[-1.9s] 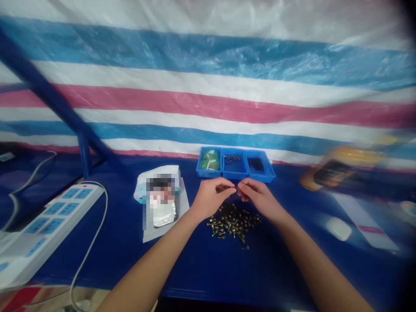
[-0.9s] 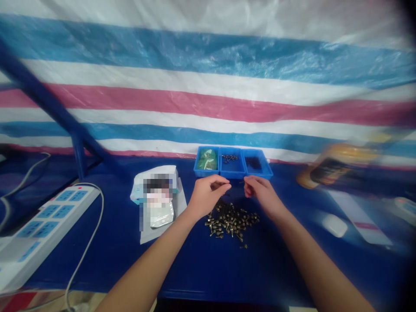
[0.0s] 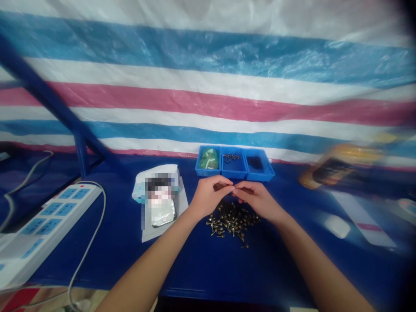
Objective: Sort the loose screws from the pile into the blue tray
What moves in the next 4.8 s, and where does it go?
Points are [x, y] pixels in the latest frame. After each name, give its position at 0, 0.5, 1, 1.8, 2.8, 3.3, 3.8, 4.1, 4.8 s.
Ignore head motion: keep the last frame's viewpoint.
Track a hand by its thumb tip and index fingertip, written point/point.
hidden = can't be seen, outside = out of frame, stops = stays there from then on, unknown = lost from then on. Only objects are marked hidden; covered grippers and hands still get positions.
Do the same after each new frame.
left hand: [234, 188]/[234, 186] [234, 188]/[232, 185] [233, 186]/[231, 184] [229, 181]/[230, 181] [225, 187]/[226, 187] [220, 197]/[224, 198] [220, 199]/[225, 197] [219, 201]/[225, 198] [214, 195]/[223, 195]
right hand: [234, 191]/[233, 195] [242, 181]/[243, 190] [240, 183]/[238, 181] [238, 186]/[240, 186] [239, 191]/[239, 187] [231, 205]/[230, 203] [231, 200]/[232, 202] [228, 203]/[228, 200] [227, 198]/[223, 197]

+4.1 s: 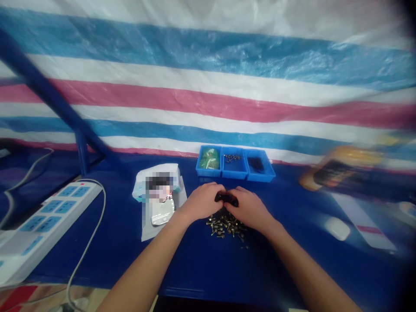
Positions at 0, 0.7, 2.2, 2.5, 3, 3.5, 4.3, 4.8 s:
small metal screw: hidden hidden hidden [225, 182] [228, 185] [229, 181] [236, 188] hidden
left hand: [220, 201]/[225, 198] [214, 195]/[224, 195] [216, 194]/[223, 192] [225, 187]/[228, 187] [230, 180]/[228, 185] [229, 182]/[229, 180] [226, 178]/[226, 180] [225, 178]/[225, 181]
right hand: [228, 203]/[228, 200] [227, 198]/[224, 197] [227, 192]/[223, 193] [231, 185]/[226, 184] [232, 184]/[229, 183] [233, 184]/[229, 182] [239, 178]/[243, 196] [242, 178]/[241, 173]

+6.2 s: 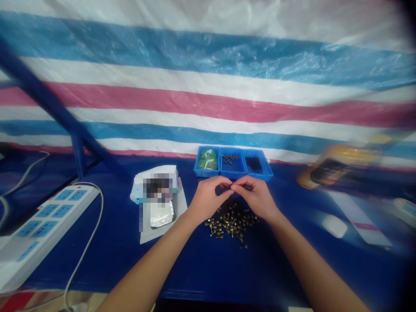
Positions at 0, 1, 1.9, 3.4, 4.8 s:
left hand: [233, 191]/[233, 188] [226, 179]/[226, 179] [225, 185]/[227, 185] [222, 186]/[226, 186] [219, 196]/[225, 195]
right hand: [232, 187]/[233, 188] [238, 179]/[238, 183] [240, 184]/[233, 182] [245, 197]/[241, 195] [227, 197]/[224, 197]

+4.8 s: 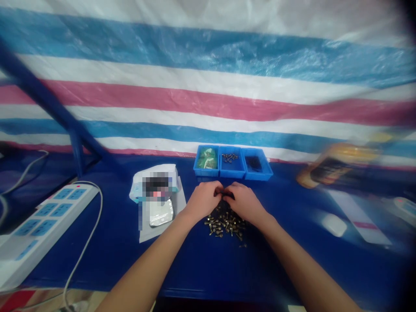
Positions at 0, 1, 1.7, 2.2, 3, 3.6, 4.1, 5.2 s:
small dark screw: hidden hidden hidden [228, 184] [228, 184] [245, 178] hidden hidden
left hand: [219, 195]/[224, 194] [218, 195]/[225, 194] [220, 191]/[226, 193] [228, 187]/[229, 186] [227, 188]/[228, 188] [226, 187]/[227, 188] [227, 188]/[228, 188] [224, 185]/[225, 185]
right hand: [226, 196]/[224, 196] [226, 196]/[224, 198] [228, 192]/[225, 194] [230, 187]/[227, 187] [232, 188]/[224, 183] [245, 178]/[248, 185] [240, 183]/[238, 180] [249, 174]/[251, 175]

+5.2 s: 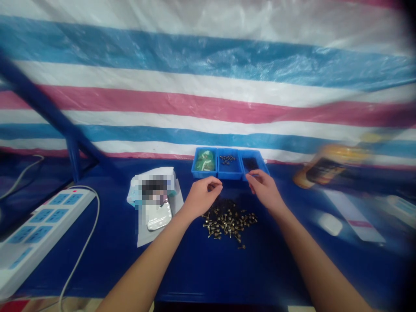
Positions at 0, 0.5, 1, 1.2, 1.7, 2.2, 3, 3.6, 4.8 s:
small dark screw: hidden hidden hidden hidden hidden [224, 185] [228, 186] [246, 174] hidden
left hand: [221, 187]/[223, 187] [220, 200]/[220, 197] [219, 200]/[222, 199] [219, 198]/[223, 199] [217, 198]/[222, 198] [224, 188]/[222, 185] [229, 191]/[231, 189] [222, 184]/[222, 183] [216, 197]/[220, 199]
right hand: [246, 175]/[248, 177] [231, 199]/[227, 198] [225, 200]/[222, 201] [225, 201]/[222, 200] [226, 200]/[224, 198] [224, 193]/[221, 191] [230, 185]/[232, 193] [247, 172]/[251, 169] [228, 197]/[223, 198]

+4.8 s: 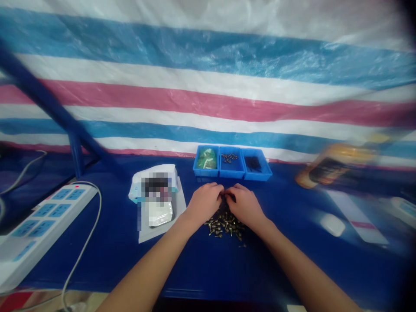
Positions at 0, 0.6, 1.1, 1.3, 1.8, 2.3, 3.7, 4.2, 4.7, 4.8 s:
small dark screw: hidden [230, 189] [235, 181] [234, 181] [233, 182] [233, 182] [251, 170] hidden hidden hidden
left hand: [217, 195]/[221, 198] [218, 193]/[223, 196] [219, 193]/[223, 195] [222, 192]/[225, 193] [231, 194]/[230, 191] [226, 189]/[228, 191] [223, 188]/[225, 190] [227, 188]/[228, 191] stops
right hand: [229, 195]/[225, 196] [234, 190]/[230, 191] [238, 182]/[234, 182] [237, 182]/[234, 182] [236, 184]/[232, 184] [235, 182]/[232, 182] [252, 169]/[254, 171] [232, 188]/[228, 187] [234, 188]/[230, 188] [235, 186]/[234, 185]

